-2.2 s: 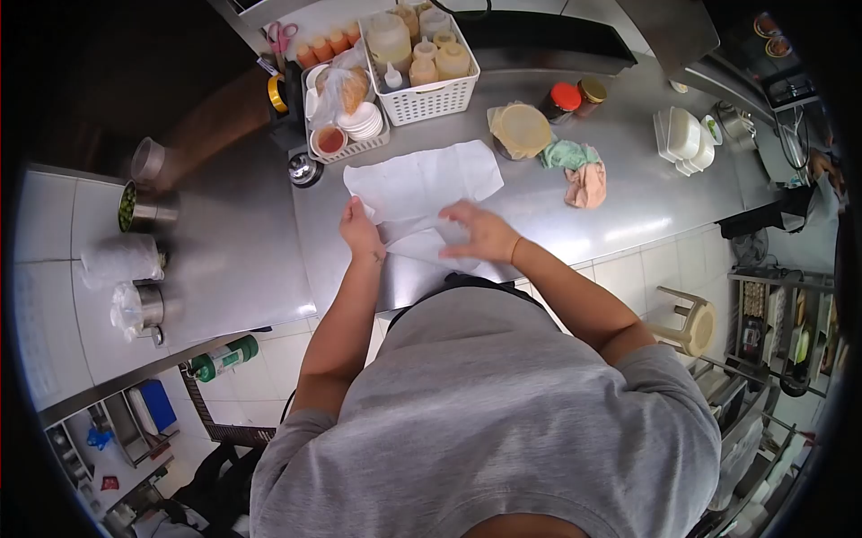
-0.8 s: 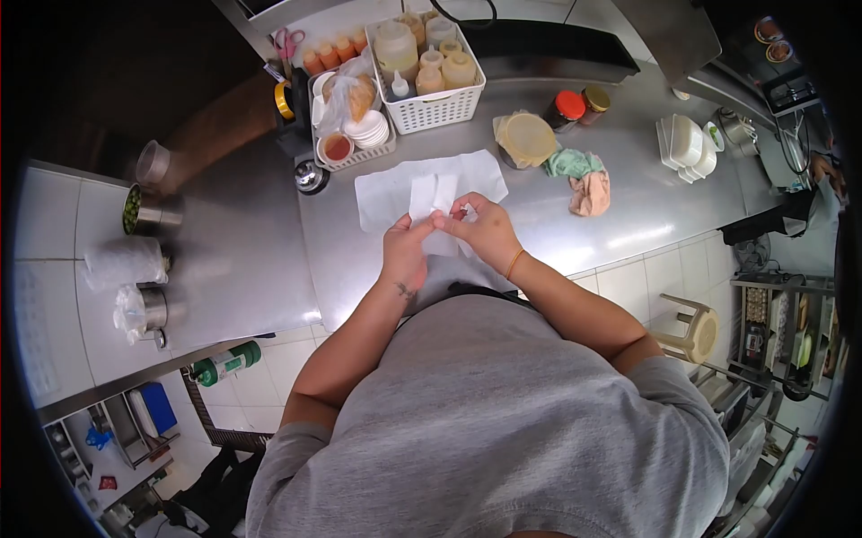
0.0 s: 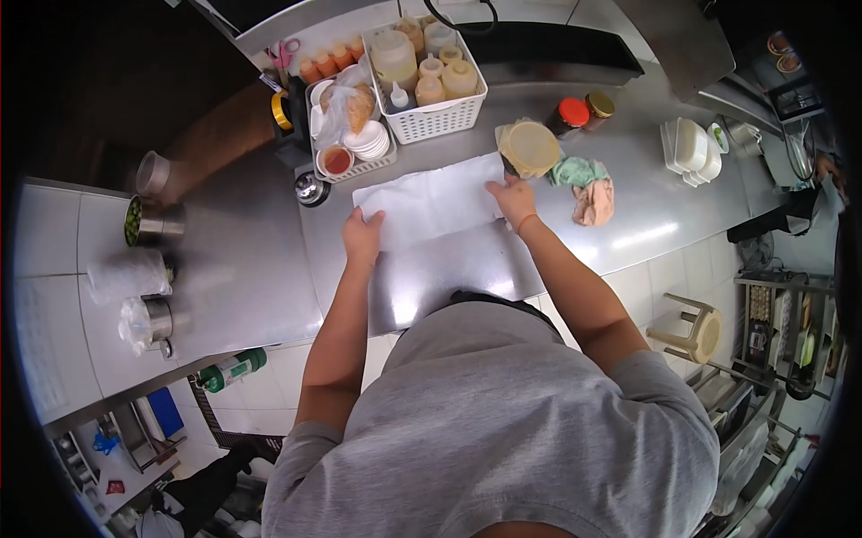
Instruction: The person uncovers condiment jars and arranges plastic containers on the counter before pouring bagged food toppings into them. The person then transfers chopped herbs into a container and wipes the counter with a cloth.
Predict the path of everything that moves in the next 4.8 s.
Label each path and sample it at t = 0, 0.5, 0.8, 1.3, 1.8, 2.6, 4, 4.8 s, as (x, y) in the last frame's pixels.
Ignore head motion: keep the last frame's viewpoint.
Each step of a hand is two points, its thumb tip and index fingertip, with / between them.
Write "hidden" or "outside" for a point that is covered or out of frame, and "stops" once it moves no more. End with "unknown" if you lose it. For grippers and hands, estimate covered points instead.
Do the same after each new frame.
long white paper towel: (432, 203) (430, 202) (428, 201) (430, 203) (581, 64) (532, 56) (525, 51) (525, 51)
left hand: (381, 213)/(371, 211) (368, 212)/(355, 209) (366, 213)/(349, 205) (364, 213)/(353, 207) (526, 65)/(537, 52) (470, 60)/(462, 60) (497, 129)/(522, 117) (514, 131)/(542, 133)
right hand: (488, 184)/(497, 186) (499, 197)/(506, 193) (496, 195)/(504, 191) (495, 197)/(504, 188) (627, 71)/(640, 67) (567, 50)/(565, 38) (526, 167)/(519, 111) (573, 188)/(530, 171)

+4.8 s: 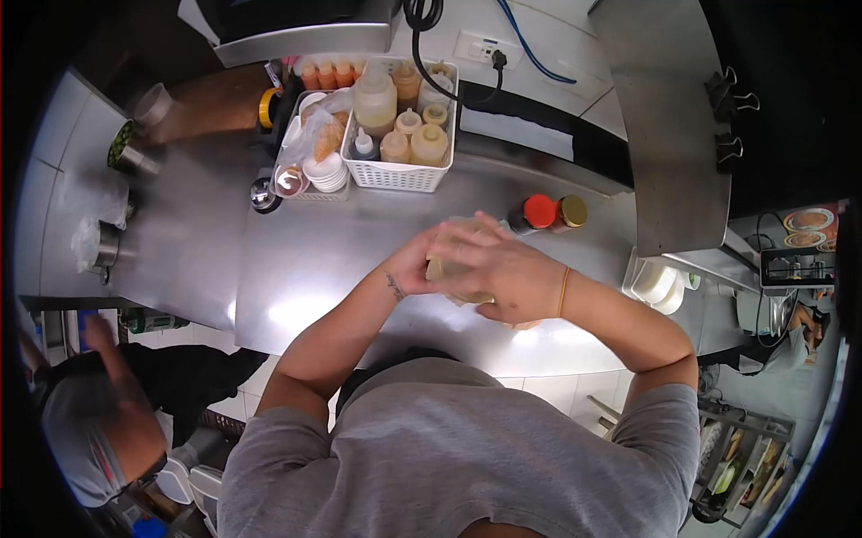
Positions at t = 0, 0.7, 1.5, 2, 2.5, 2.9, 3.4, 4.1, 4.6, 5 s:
round tub of dark sauce: (455, 265) (458, 239) (468, 237) (445, 248) (460, 220) (479, 205) (486, 184) (512, 157) (591, 196) (569, 176)
yellowish plastic tub lid: (461, 256) (474, 224) (493, 183) (489, 121) (485, 115) (485, 115) (485, 115) (485, 115) (497, 115) (474, 118)
left hand: (451, 222)/(481, 232) (457, 198)/(486, 206) (452, 200)/(478, 207) (430, 207)/(459, 211) (442, 186)/(470, 189) (462, 178)/(487, 183) (439, 226)/(437, 216) (479, 175)/(485, 166) (516, 142)/(520, 142) (508, 124)/(504, 122)
right hand: (482, 303)/(439, 275) (489, 251)/(461, 202) (515, 170)/(500, 155) (509, 112)/(505, 107) (469, 230)/(481, 148) (481, 226)/(491, 151) (483, 209)/(499, 141) (505, 183)/(533, 117) (585, 217)/(618, 156) (563, 200)/(595, 140)

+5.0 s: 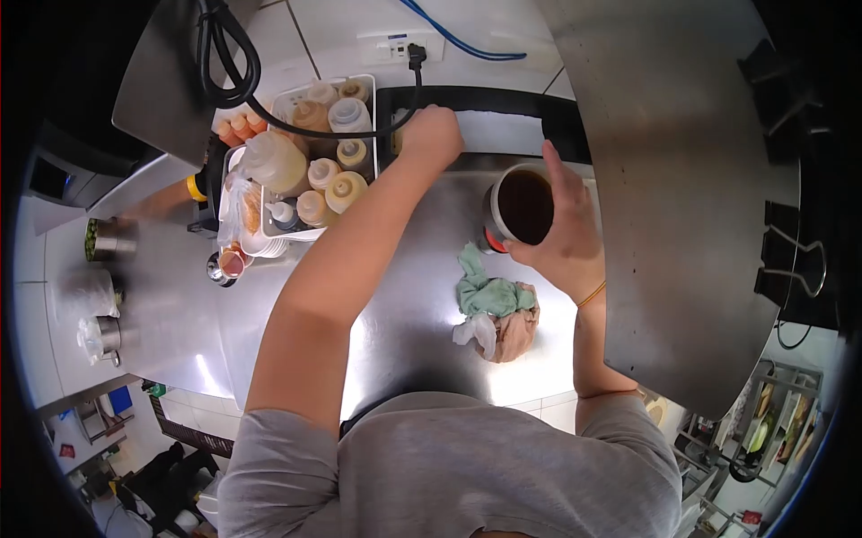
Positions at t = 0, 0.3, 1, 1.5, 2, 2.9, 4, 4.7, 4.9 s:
round tub of dark sauce: (523, 206) (528, 207) (541, 195) (417, 204) stops
yellowish plastic tub lid: (405, 134) (405, 130) (434, 209) (388, 232) hidden hidden hidden hidden hidden
glass jar of dark condiment: (490, 238) (490, 238) (490, 238) hidden hidden (448, 234) (438, 257) (485, 231) (480, 216)
red jar lid: (494, 242) (494, 242) (494, 242) (494, 242) (482, 238) (459, 231) (581, 113) (566, 139) (566, 139)
left hand: (448, 131)/(443, 129) (442, 128)/(435, 125) (446, 250)/(445, 243) (408, 330)/(403, 314) (392, 334)/(387, 312) (471, 262)/(449, 208) (451, 289)/(425, 234) (497, 259)/(468, 195) (461, 266)/(441, 215)
right hand: (520, 238)/(553, 147) (521, 235)/(558, 144) (529, 237)/(564, 149) (418, 235)/(419, 156) (463, 241)/(474, 173) (437, 270)/(441, 205) (596, 116)/(576, 98) (478, 265)/(491, 173) (475, 243)/(485, 162)

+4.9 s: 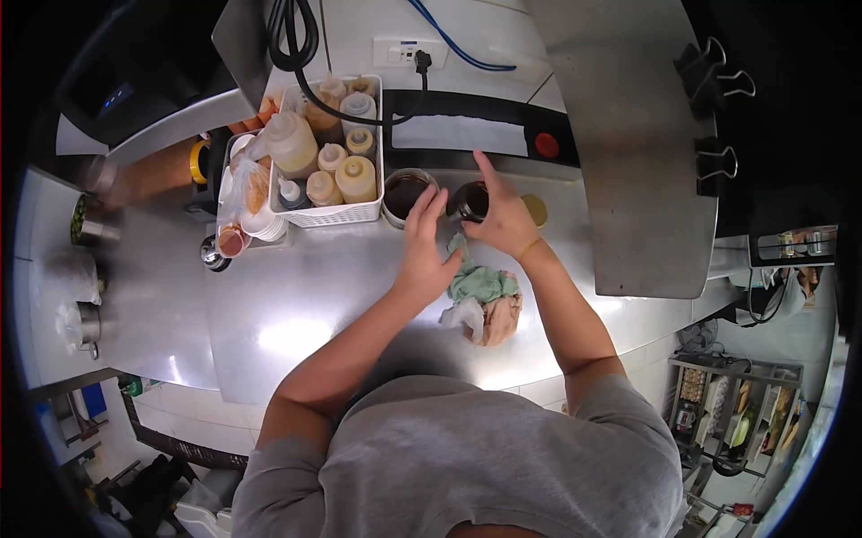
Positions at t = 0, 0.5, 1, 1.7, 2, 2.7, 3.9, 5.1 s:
glass jar of red chili oil: (529, 214) (529, 214) (529, 214) (529, 214) (529, 214) (529, 214) (512, 228) (502, 243)
gold jar lid: (535, 210) (535, 210) (535, 210) (535, 210) (535, 210) (535, 210) (526, 231) (522, 140)
left hand: (458, 242)/(444, 193) (468, 303)/(461, 280) (315, 314)/(308, 314) (173, 402)/(175, 404) (176, 379)/(172, 377) (244, 368)/(248, 359) (531, 259)/(514, 211) (506, 261)/(490, 215)
right hand: (469, 224)/(481, 153) (445, 202)/(484, 156) (313, 288)/(305, 277) (196, 433)/(192, 429) (200, 428)/(196, 423) (429, 300)/(442, 275) (510, 247)/(523, 212) (488, 267)/(509, 216)

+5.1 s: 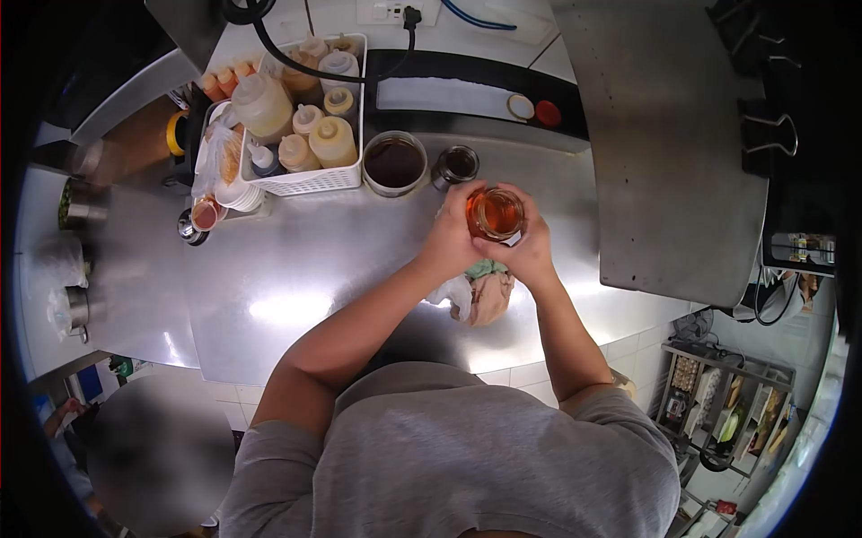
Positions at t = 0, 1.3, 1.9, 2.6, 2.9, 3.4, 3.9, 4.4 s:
glass jar of red chili oil: (494, 215) (490, 149) (486, 157) stops
green cloth: (485, 268) (485, 268) (541, 216) (483, 235) stops
peach cloth: (489, 297) (489, 297) (551, 266) (479, 276) stops
crumpled white tissue: (454, 295) (454, 295) (505, 218) (390, 276) (409, 340) (262, 379) (318, 302) (345, 255)
white rectangular plastic container: (635, 254) (635, 254) (635, 254) (635, 254) (635, 254) (635, 254) (635, 254) (642, 237)
left hand: (497, 235)/(481, 183) (440, 193)/(426, 174) (342, 313)/(345, 285) (226, 379)/(225, 364) (213, 389)/(212, 375) (240, 395)/(246, 368) (300, 314)/(297, 298) (449, 302)/(452, 276)
right hand: (476, 241)/(502, 185) (484, 164)/(515, 138) (510, 229)/(533, 210) (362, 311)/(376, 291) (395, 370)/(404, 351) (237, 372)/(239, 369) (467, 310)/(482, 293) (626, 245)/(655, 238)

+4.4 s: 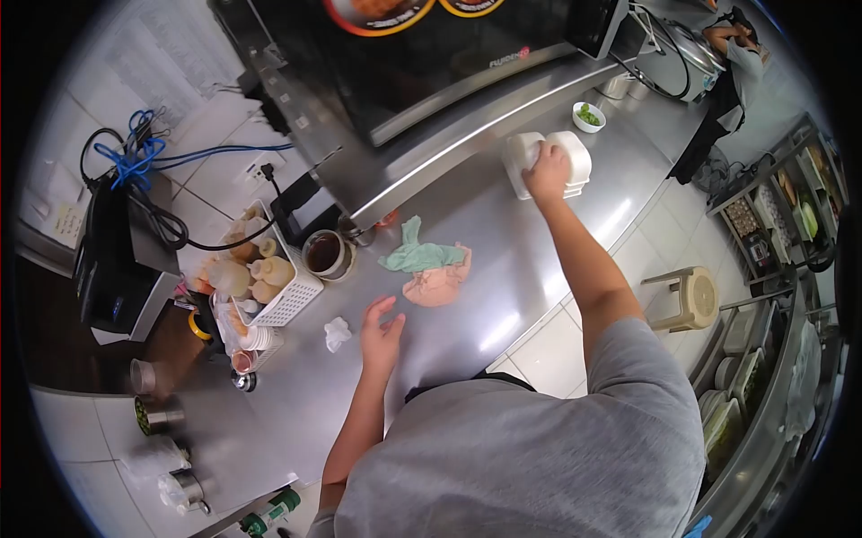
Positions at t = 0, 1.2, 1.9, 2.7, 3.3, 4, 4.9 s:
white rectangular plastic container: (520, 169) (367, 346) (301, 407) (293, 425) stops
white rectangular plastic container: (533, 153) (442, 237) (333, 401) (346, 368) (344, 333) stops
white rectangular plastic container: (525, 161) (417, 260) (303, 410) (270, 437) stops
plastic bag of golden topping: (236, 323) (236, 323) (236, 323) (233, 318) (210, 418) (286, 439) (266, 434)
nearly empty clear plastic bag: hidden hidden hidden hidden (185, 459) (221, 461) (205, 467)
left hand: (402, 318)/(392, 300) (429, 332)/(368, 303) (324, 418)/(285, 409) (218, 314)/(221, 300) (193, 412)/(188, 404) (223, 439)/(223, 435) (236, 425)/(238, 417)
right hand: (525, 171)/(542, 144) (456, 228)/(447, 194) (357, 405)/(331, 366) (352, 403)/(340, 383) (211, 420)/(201, 404) (270, 431)/(270, 425) (258, 427)/(254, 410)

